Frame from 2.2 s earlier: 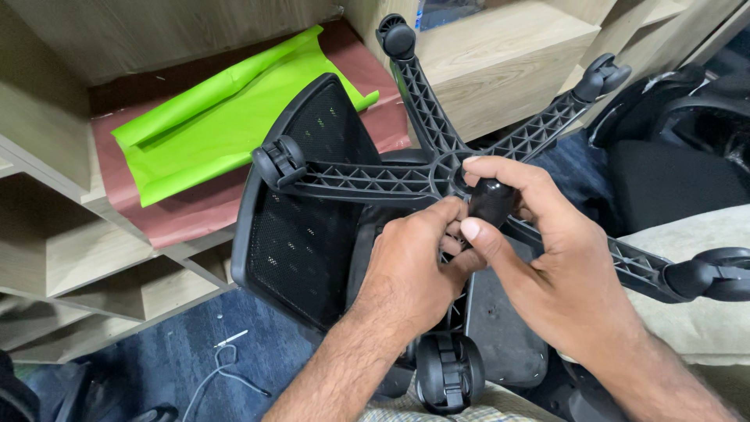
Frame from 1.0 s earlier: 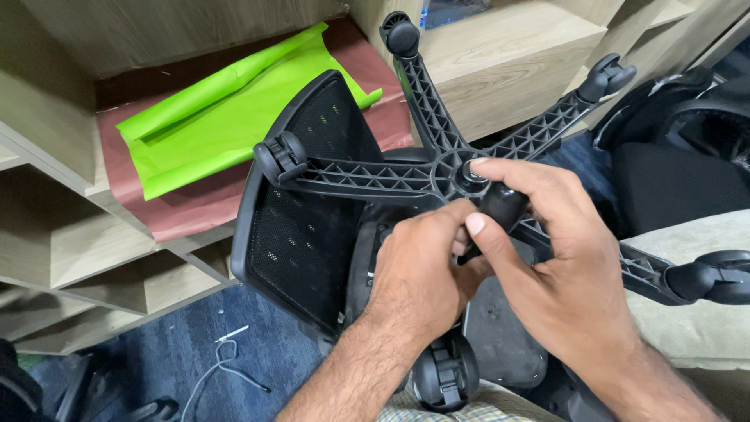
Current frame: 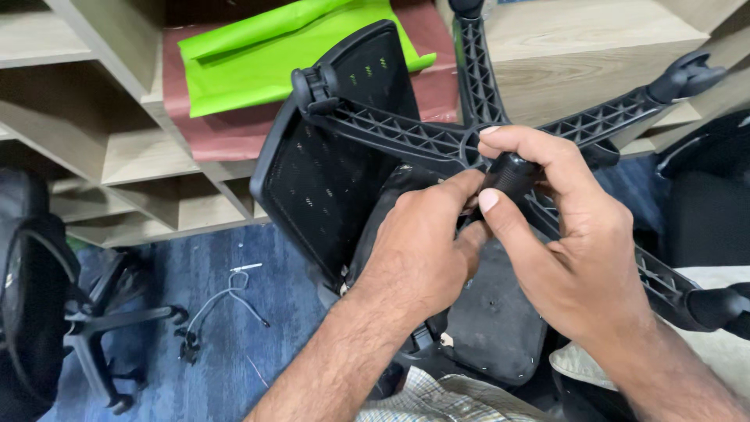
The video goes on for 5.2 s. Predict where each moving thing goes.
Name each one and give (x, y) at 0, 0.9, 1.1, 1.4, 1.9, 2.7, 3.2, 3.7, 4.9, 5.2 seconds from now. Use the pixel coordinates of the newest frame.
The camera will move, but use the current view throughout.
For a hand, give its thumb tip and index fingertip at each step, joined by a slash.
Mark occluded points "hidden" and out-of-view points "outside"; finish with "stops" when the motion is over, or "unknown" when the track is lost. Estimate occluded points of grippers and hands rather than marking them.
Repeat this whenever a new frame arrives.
black-handled screwdriver: (504, 186) (502, 199) (487, 189) (477, 186) (482, 175) (484, 156) (471, 136) (464, 145) (478, 129) (477, 139)
left hand: (484, 233)/(483, 184) (474, 233)/(475, 200) (466, 234)/(481, 176) (463, 227)/(473, 175) (465, 231)/(474, 188) (466, 210)/(467, 192) (460, 196)/(461, 174) (464, 202)/(444, 177) (466, 194)/(470, 164) (464, 200)/(453, 181)
right hand: (489, 200)/(495, 138) (464, 204)/(494, 144) (460, 203)/(485, 134) (448, 193)/(468, 132) (445, 182)/(479, 111) (457, 180)/(493, 92) (437, 154)/(469, 63) (441, 157)/(454, 92) (462, 138)/(476, 70) (447, 145)/(467, 76)

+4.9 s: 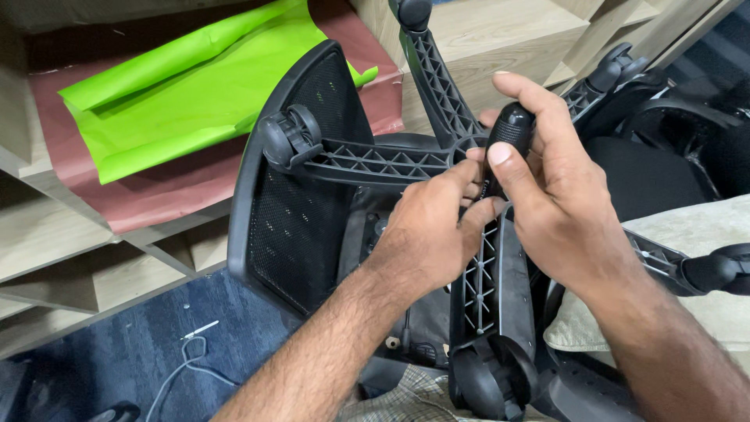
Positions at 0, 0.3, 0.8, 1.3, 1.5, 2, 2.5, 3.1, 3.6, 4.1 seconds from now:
black-handled screwdriver: (506, 141) (501, 150) (491, 151) (490, 155) (505, 147) (543, 143) (535, 156) (534, 159) (533, 153) (549, 146)
left hand: (501, 206)/(489, 175) (491, 211)/(468, 194) (489, 215)/(474, 184) (492, 215)/(466, 196) (499, 212)/(492, 197) (533, 212)/(526, 184) (536, 228)/(496, 207) (528, 219)/(509, 176) (535, 210)/(503, 153) (545, 202)/(516, 179)
right hand: (500, 153)/(504, 84) (480, 162)/(498, 91) (475, 166)/(494, 94) (477, 175)/(496, 103) (496, 162)/(520, 73) (538, 159)/(560, 76) (520, 171)/(530, 114) (511, 174)/(526, 116) (504, 160)/(517, 118) (540, 153)/(547, 106)

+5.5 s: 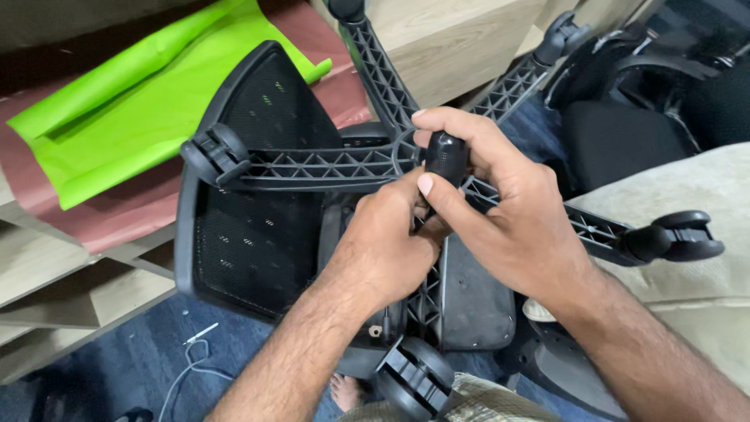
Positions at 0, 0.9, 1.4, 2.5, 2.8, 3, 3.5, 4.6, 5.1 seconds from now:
black-handled screwdriver: (444, 166) (453, 162) (459, 174) (450, 167) (460, 157) (459, 165) (461, 149) (443, 160) (439, 163)
left hand: (441, 225)/(444, 188) (466, 220)/(442, 188) (463, 220)/(447, 181) (452, 218)/(433, 194) (465, 218)/(454, 180) (466, 226)/(430, 206) (442, 212)/(437, 172) (450, 214)/(424, 189) (443, 217)/(424, 185)
right hand: (429, 185)/(426, 120) (450, 181)/(437, 117) (443, 191)/(446, 127) (435, 190)/(442, 112) (451, 180)/(453, 103) (439, 191)/(453, 112) (452, 171)/(449, 83) (426, 186)/(430, 112) (435, 190)/(427, 112)

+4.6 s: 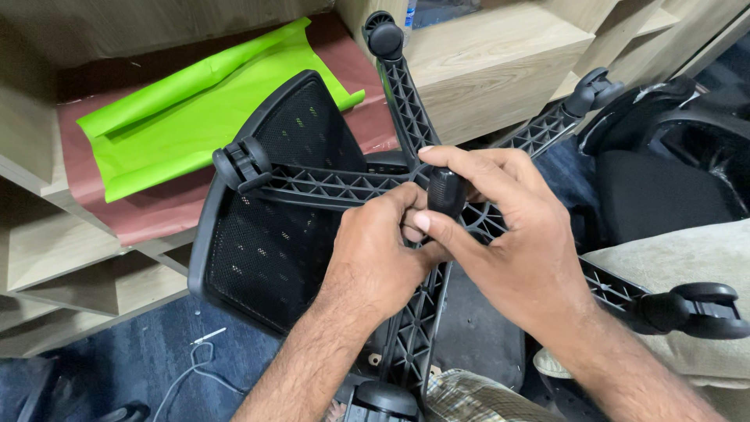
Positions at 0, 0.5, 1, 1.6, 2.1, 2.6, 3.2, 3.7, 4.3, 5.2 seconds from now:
black-handled screwdriver: (444, 199) (439, 202) (437, 201) (443, 190) (420, 202) (413, 203) (422, 195) (427, 200) (441, 202) (438, 197)
left hand: (450, 253)/(427, 224) (440, 256)/(426, 221) (438, 253)/(434, 224) (436, 254)/(424, 225) (418, 256)/(413, 221) (424, 252)/(411, 206) (425, 250)/(423, 221) (439, 245)/(417, 225) (447, 250)/(421, 229) (450, 254)/(436, 209)
right hand: (423, 223)/(431, 153) (429, 229)/(427, 153) (429, 227)/(424, 149) (431, 222)/(447, 126) (415, 229)/(409, 150) (396, 227)/(390, 154) (410, 219)/(403, 152) (423, 220)/(411, 158) (438, 223)/(432, 167) (427, 227)/(424, 138)

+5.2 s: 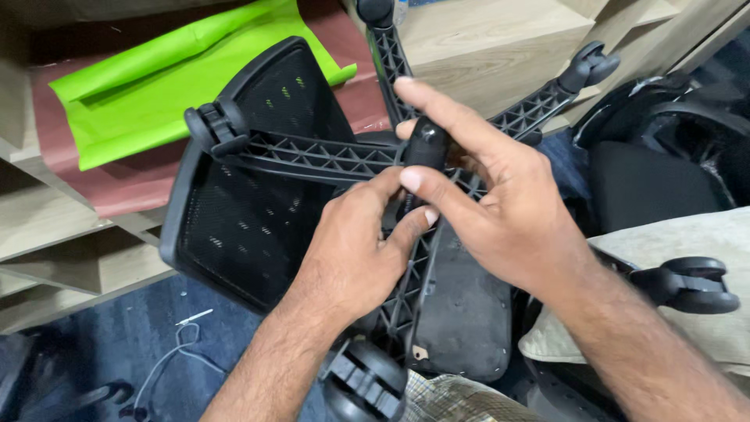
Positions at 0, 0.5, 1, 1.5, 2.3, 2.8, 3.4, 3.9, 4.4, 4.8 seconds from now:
black-handled screwdriver: (423, 155) (408, 159) (400, 157) (399, 158) (423, 141) (432, 133) (415, 152) (425, 151) (424, 150) (428, 155)
left hand: (433, 216)/(422, 173) (414, 233)/(396, 199) (410, 226)/(393, 192) (403, 228)/(396, 202) (416, 207)/(406, 191) (424, 198)/(418, 174) (415, 211)/(396, 174) (438, 214)/(404, 186) (423, 227)/(401, 197) (421, 218)/(409, 195)
right hand: (409, 182)/(410, 89) (379, 179)/(393, 103) (386, 184)/(400, 102) (387, 188)/(387, 99) (414, 167)/(424, 67) (429, 168)/(450, 65) (383, 176)/(394, 106) (397, 171)/(403, 109) (392, 169)/(403, 107) (398, 168)/(404, 101)

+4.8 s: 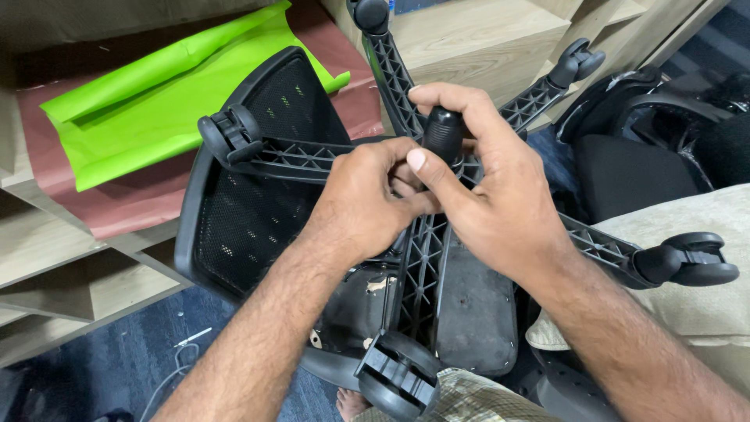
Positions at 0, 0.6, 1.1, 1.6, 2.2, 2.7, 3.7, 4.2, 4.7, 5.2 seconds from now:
black-handled screwdriver: (441, 142) (426, 141) (434, 144) (440, 138) (425, 139) (450, 121) (436, 152) (439, 140) (442, 135) (447, 137)
left hand: (435, 206)/(419, 185) (430, 212)/(406, 190) (427, 200)/(418, 176) (428, 198)/(433, 168) (435, 201)/(430, 164) (447, 193)/(441, 166) (437, 199)/(424, 162) (439, 200)/(418, 179) (449, 188)/(423, 172) (461, 188)/(436, 161)
right hand: (416, 155)/(419, 89) (412, 157)/(409, 99) (406, 159)/(410, 96) (427, 156)/(423, 80) (417, 161)/(424, 74) (436, 144)/(449, 53) (420, 176)/(416, 114) (426, 162)/(424, 91) (433, 162)/(433, 97) (451, 159)/(437, 93)

